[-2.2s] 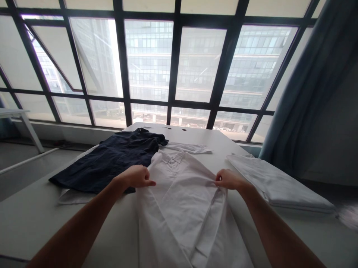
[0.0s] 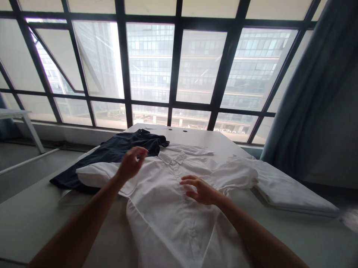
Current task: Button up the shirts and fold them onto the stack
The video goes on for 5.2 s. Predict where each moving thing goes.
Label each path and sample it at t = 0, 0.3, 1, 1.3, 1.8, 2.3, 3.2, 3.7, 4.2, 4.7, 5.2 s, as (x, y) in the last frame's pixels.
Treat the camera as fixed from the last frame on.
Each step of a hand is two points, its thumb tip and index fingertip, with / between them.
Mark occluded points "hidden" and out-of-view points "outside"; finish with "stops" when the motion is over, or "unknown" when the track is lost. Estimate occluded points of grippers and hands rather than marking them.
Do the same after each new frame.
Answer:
white button-up shirt: (179, 205) (183, 209) (183, 212) (182, 212) (183, 211) (181, 207) (176, 194) (179, 197) (176, 196) (176, 187) (177, 195)
left hand: (145, 154)/(146, 155) (170, 200)/(175, 189) (180, 186)/(179, 185) (179, 186)/(178, 189) (179, 187)/(179, 188) (159, 169)/(159, 173) (168, 164)/(165, 162) (170, 155)/(166, 154) (162, 156)/(161, 155) (174, 160)/(175, 153) (176, 181)/(174, 172)
right hand: (187, 194)/(179, 184) (181, 199)/(182, 199) (181, 184)/(183, 191) (182, 185)/(183, 189) (183, 185)/(184, 189) (192, 185)/(193, 190) (193, 153)/(187, 149) (200, 160)/(198, 160) (191, 161)/(192, 164) (175, 160)/(176, 156) (175, 172)/(179, 173)

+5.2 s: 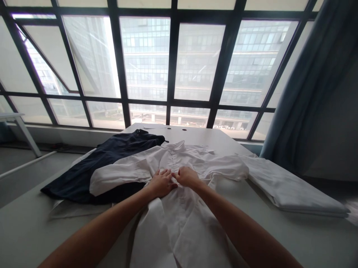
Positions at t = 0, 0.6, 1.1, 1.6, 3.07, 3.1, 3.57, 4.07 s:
white button-up shirt: (178, 199) (177, 205) (178, 207) (178, 207) (178, 205) (179, 205) (178, 198) (177, 198)
left hand: (176, 185)/(174, 175) (177, 185)/(176, 179) (175, 183)/(180, 180) (173, 183)/(181, 178) (163, 170)/(166, 171) (161, 169)/(164, 171) (143, 163)/(138, 158) (139, 165)/(138, 166)
right hand: (175, 175)/(179, 175) (178, 179)/(180, 179) (177, 183)/(180, 182) (180, 178)/(181, 180) (189, 177)/(189, 181) (191, 177)/(192, 181) (216, 167)/(219, 162) (217, 178)/(218, 175)

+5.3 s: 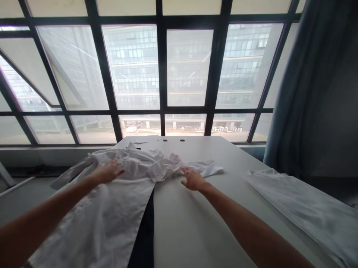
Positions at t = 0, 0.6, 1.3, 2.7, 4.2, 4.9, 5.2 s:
white button-up shirt: (112, 195) (58, 259) stops
white button-up shirt: (305, 208) (327, 218) (196, 222) outside outside outside outside
left hand: (125, 169)/(124, 163) (148, 209)/(147, 196) (171, 232)/(166, 219) outside outside outside outside
right hand: (182, 182)/(181, 166) (280, 202)/(282, 198) (223, 226)/(224, 209) outside unknown

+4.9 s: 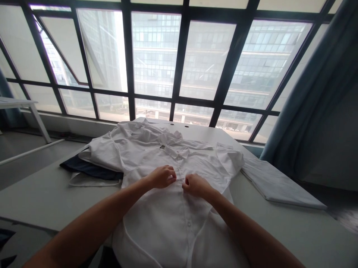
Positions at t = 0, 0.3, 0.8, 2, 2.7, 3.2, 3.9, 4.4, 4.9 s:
left hand: (175, 180)/(176, 180) (183, 189)/(182, 188) (182, 190)/(182, 189) (185, 198)/(183, 198) (179, 176)/(179, 177) (179, 175)/(177, 178) (180, 171)/(179, 175) (154, 160)/(154, 156) (147, 156)/(147, 158)
right hand: (184, 185)/(186, 189) (185, 182)/(185, 188) (183, 189)/(187, 194) (183, 174)/(184, 176) (183, 173)/(183, 176) (183, 173)/(184, 177) (179, 180)/(181, 182) (210, 170)/(209, 168) (212, 177)/(215, 175)

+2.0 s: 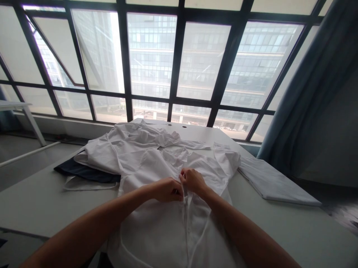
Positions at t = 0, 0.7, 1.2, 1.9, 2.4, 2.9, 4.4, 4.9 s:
white button-up shirt: (179, 205) (176, 204) (176, 204) (176, 204) (174, 204) (175, 201) (115, 153) (125, 150)
left hand: (183, 199)/(181, 200) (177, 177)/(177, 178) (177, 176)/(175, 179) (178, 171)/(177, 175) (152, 161)/(151, 157) (144, 157)/(145, 159) (96, 91)/(89, 93) (141, 134)/(139, 131)
right hand: (180, 175)/(182, 177) (181, 174)/(181, 177) (180, 174)/(182, 178) (177, 181)/(179, 183) (207, 170)/(207, 168) (210, 177)/(212, 175) (179, 146)/(179, 149) (186, 148)/(187, 142)

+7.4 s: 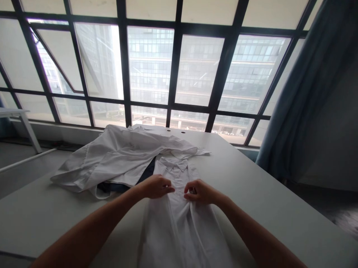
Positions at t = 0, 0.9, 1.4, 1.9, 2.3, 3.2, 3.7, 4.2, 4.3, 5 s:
white button-up shirt: (180, 210) (188, 212) (188, 211) (174, 207) (173, 204) (177, 214) stops
left hand: (172, 191)/(167, 193) (176, 207)/(175, 205) (177, 191)/(176, 193) (100, 136)/(111, 140) (165, 184)/(167, 181) (175, 206)/(179, 195) (184, 210)/(180, 213) (180, 191)/(179, 191) (179, 190)/(178, 191) (175, 183)/(176, 185)
right hand: (187, 196)/(186, 195) (250, 158)/(251, 160) (197, 199)/(191, 182) (203, 194)/(197, 182) (185, 201)/(183, 197) (182, 194)/(185, 198) (181, 192)/(185, 193) (180, 186)/(180, 191) (180, 188)/(181, 192) (188, 186)/(188, 190)

